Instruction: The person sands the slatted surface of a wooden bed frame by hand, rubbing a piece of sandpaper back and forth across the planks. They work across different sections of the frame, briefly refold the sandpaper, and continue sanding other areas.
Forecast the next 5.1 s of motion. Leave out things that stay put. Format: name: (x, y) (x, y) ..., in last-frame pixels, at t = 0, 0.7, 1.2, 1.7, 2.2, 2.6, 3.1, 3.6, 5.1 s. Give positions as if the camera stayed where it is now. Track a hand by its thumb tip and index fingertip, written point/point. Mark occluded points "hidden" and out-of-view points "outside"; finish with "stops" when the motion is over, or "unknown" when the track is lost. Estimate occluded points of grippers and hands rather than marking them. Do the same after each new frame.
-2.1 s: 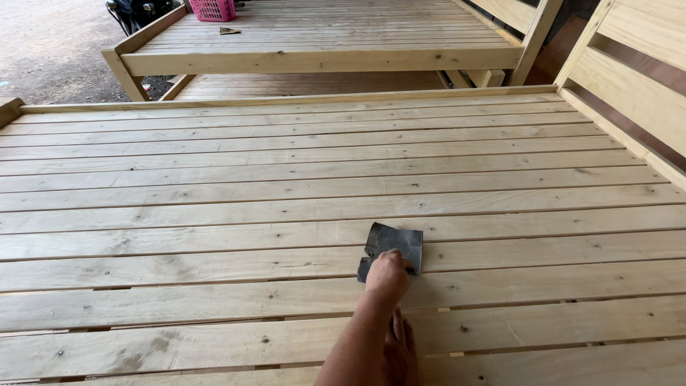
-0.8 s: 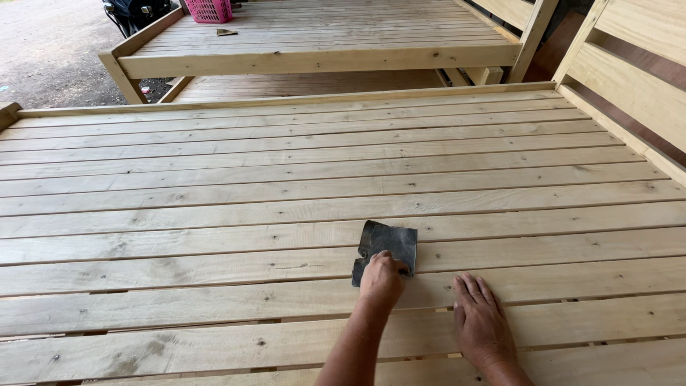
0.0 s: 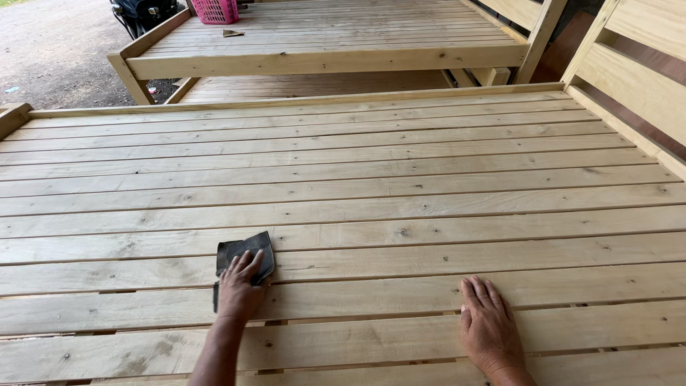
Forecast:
dark gray sandpaper sheet: (243, 267) (229, 290) (249, 303) (306, 327) (304, 337) (188, 348) (143, 347) (243, 341) (177, 330)
left hand: (270, 271)/(269, 242) (264, 298)/(262, 260) (279, 311)/(284, 288) (327, 343)/(338, 319) (324, 360)/(336, 327) (218, 351)/(219, 311) (182, 338)/(182, 309) (269, 359)/(277, 323) (201, 339)/(212, 306)
right hand: (465, 304)/(468, 278) (463, 298)/(466, 269) (462, 290)/(470, 263) (412, 333)/(419, 299) (421, 352)/(431, 314) (428, 352)/(439, 315) (434, 354)/(443, 317) (429, 348)/(447, 315) (377, 348)/(389, 316)

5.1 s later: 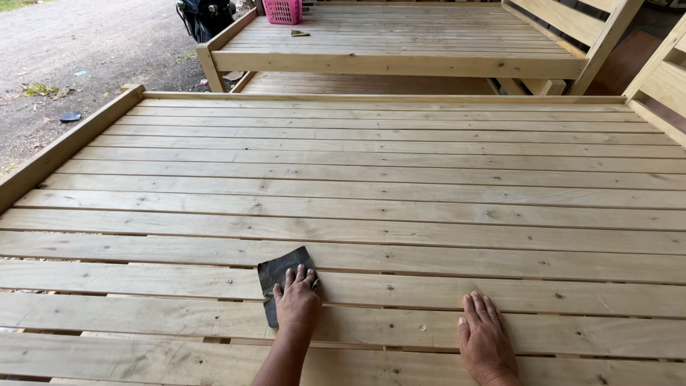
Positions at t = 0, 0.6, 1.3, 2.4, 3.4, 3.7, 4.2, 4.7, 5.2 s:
dark gray sandpaper sheet: (286, 281) (279, 284) (268, 292) (281, 290) (254, 279) (348, 282) (369, 283) (361, 282) (394, 283)
left hand: (308, 290)/(312, 266) (298, 296)/(304, 269) (286, 302)/(291, 277) (311, 295)/(304, 266) (272, 297)/(277, 290) (353, 305)/(367, 302) (378, 301)/(391, 298) (377, 307)/(382, 300) (414, 304)/(416, 299)
right hand: (459, 311)/(468, 286) (437, 328)/(457, 290) (439, 328)/(459, 291) (440, 328)/(460, 290) (443, 328)/(462, 291) (447, 327)/(463, 292) (456, 320)/(461, 288) (477, 322)/(480, 287) (580, 321)/(575, 289)

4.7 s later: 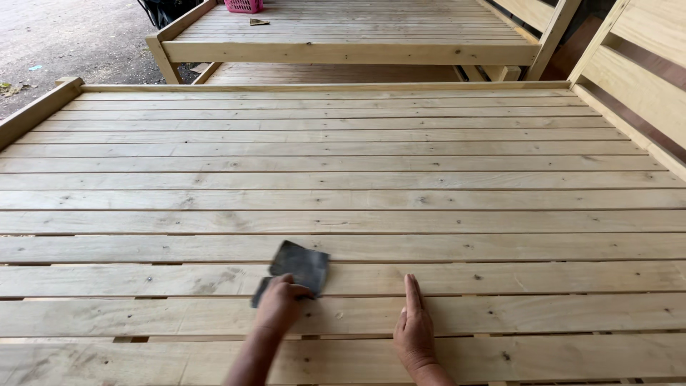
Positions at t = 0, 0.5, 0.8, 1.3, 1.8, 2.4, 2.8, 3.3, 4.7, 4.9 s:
dark gray sandpaper sheet: (294, 273) (327, 273) (448, 270) (434, 273) (409, 272) (465, 270) (484, 270) (577, 271) (631, 275) (681, 275)
left hand: (310, 297)/(315, 290) (347, 293)/(350, 288) (458, 290)/(471, 287) (442, 292)/(456, 287) (419, 291)/(430, 287) (482, 285)/(486, 282) (498, 291)/(509, 289) (588, 290)/(599, 283) (650, 299)/(660, 294) outside
right hand: (407, 307)/(411, 273) (508, 302)/(504, 271) (509, 305)/(503, 273) (512, 311)/(506, 274) (511, 309)/(507, 271) (559, 311)/(555, 272) (644, 313)/(636, 275) (684, 315)/(673, 285) outside outside

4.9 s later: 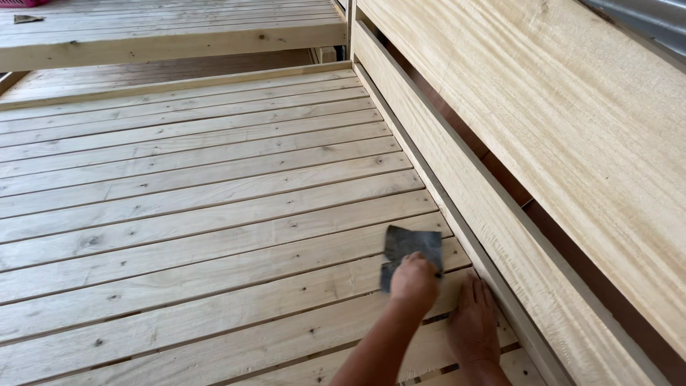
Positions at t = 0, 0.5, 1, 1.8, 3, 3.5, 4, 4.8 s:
dark gray sandpaper sheet: (411, 256) (365, 262) (358, 262) (319, 302) (412, 283) (332, 301) (347, 297) (394, 283)
left hand: (436, 278)/(441, 272) (386, 279)/(390, 275) (379, 280)/(383, 274) (325, 327)/(341, 319) (439, 308)/(443, 304) (347, 332)/(358, 321) (370, 326)/(377, 318) (417, 312)/(421, 312)
right hand: (460, 304)/(470, 273) (453, 302)/(454, 271) (445, 298)/(445, 268) (468, 286)/(469, 264) (486, 291)/(475, 272) (471, 288)/(459, 273) (468, 287)/(458, 274) (466, 288)/(457, 275)

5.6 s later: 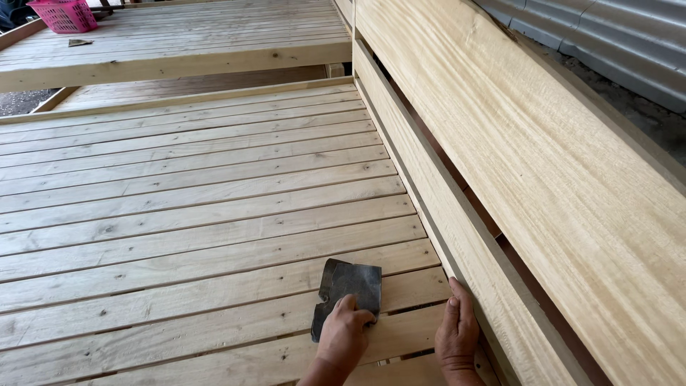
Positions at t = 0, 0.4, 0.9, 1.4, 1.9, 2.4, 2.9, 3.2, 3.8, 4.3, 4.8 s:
dark gray sandpaper sheet: (347, 295) (409, 283) (348, 294) (275, 311) (217, 321) (227, 322) (239, 317) (268, 311) (247, 309) (212, 317) (123, 334)
left hand: (365, 326)/(374, 318) (439, 302)/(439, 301) (365, 314)/(374, 311) (288, 337)/(299, 331) (231, 352)/(242, 341) (234, 350)/(250, 345) (247, 346)/(260, 338) (281, 335)/(292, 327) (254, 335)/(269, 327) (224, 339)/(239, 331) (132, 358)/(150, 345)
right hand: (455, 295)/(452, 280) (458, 292)/(455, 277) (427, 299)/(427, 284) (355, 332)/(358, 313) (348, 327)/(352, 311) (349, 330)/(354, 311) (329, 331)/(333, 311) (314, 330)/(320, 312) (316, 328)/(322, 309) (274, 335)/(282, 311) (218, 340)/(229, 315)

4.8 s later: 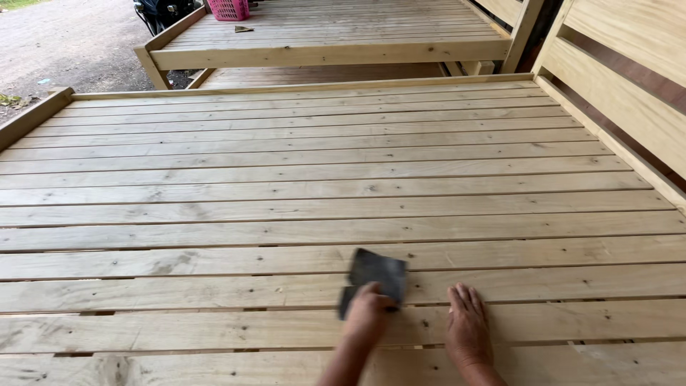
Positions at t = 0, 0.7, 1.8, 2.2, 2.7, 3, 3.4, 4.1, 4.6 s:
dark gray sandpaper sheet: (374, 282) (359, 283) (400, 281) (287, 283) (288, 280) (319, 280) (248, 282) (285, 282) (265, 283)
left hand: (386, 303)/(399, 295) (367, 308)/(379, 307) (415, 305)/(423, 302) (307, 309)/(311, 302) (301, 307)/(307, 302) (328, 303)/(339, 300) (264, 306)/(268, 300) (290, 308)/(300, 305) (278, 309)/(284, 304)
right hand: (450, 301)/(453, 281) (454, 306)/(453, 282) (452, 311)/(452, 284) (449, 306)/(448, 282) (466, 307)/(461, 278) (399, 304)/(395, 277) (377, 305)/(371, 280) (366, 308)/(358, 285) (365, 310)/(356, 285)

